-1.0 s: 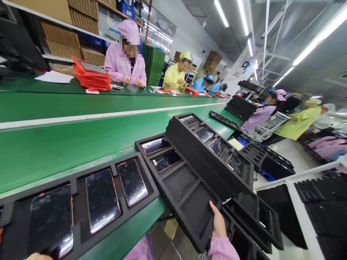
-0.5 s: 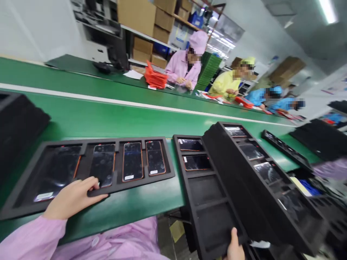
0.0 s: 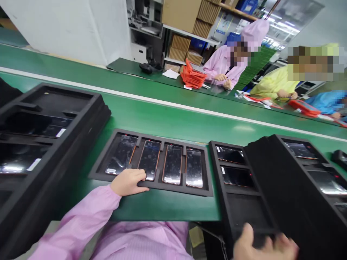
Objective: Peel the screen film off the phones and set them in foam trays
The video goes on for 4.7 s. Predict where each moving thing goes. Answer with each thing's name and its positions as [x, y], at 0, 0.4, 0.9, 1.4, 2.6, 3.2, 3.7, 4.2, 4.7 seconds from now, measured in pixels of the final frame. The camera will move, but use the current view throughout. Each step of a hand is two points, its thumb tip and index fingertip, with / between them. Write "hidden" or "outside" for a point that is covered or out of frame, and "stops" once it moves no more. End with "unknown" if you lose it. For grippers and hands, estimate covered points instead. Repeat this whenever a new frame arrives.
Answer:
clear screen film with white label: [120, 153] [120, 153] [120, 153] [117, 158] [100, 172] [97, 173] [114, 154] [115, 154] [99, 157]
left hand: [148, 186]/[142, 182] [123, 142]/[123, 145] [102, 131]/[100, 125] [112, 124]/[118, 128] [111, 123]/[116, 128] [111, 123]/[116, 128] [112, 136]/[119, 127] [112, 148]/[120, 131] [110, 149]/[120, 131]
right hand: [242, 224]/[287, 240] [167, 149]/[172, 140] [126, 138]/[130, 136] [120, 143]/[120, 138] [93, 171]/[86, 178] [94, 174]/[86, 176] [120, 141]/[113, 137] [115, 141]/[112, 142] [113, 143]/[108, 138]

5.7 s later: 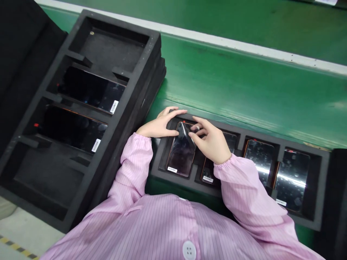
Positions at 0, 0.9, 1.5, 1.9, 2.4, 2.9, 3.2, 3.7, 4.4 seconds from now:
clear screen film with white label: [182, 149] [185, 159] [186, 151] stops
clear screen film with white label: [215, 162] [215, 162] [215, 162] [215, 162] [219, 163] [228, 168] [227, 168] [229, 172] [255, 188]
orange-edged phone: [215, 162] [215, 162] [215, 162] [215, 162] [215, 162] [215, 162] [215, 162] [217, 167] [237, 178]
left hand: [177, 133]/[186, 111] [170, 115]/[184, 107] [172, 116]/[183, 108] [172, 115]/[181, 108] [173, 115]/[183, 110] [174, 115]/[182, 110] [178, 116]/[183, 105] [217, 148]/[215, 142] [249, 187]/[264, 182]
right hand: [191, 134]/[191, 118] [209, 139]/[209, 145] [230, 131]/[223, 127] [221, 142]/[226, 138] [225, 141]/[224, 143] [244, 146]/[251, 147] [244, 146]/[251, 147] [242, 148]/[237, 141] [261, 156]/[263, 138]

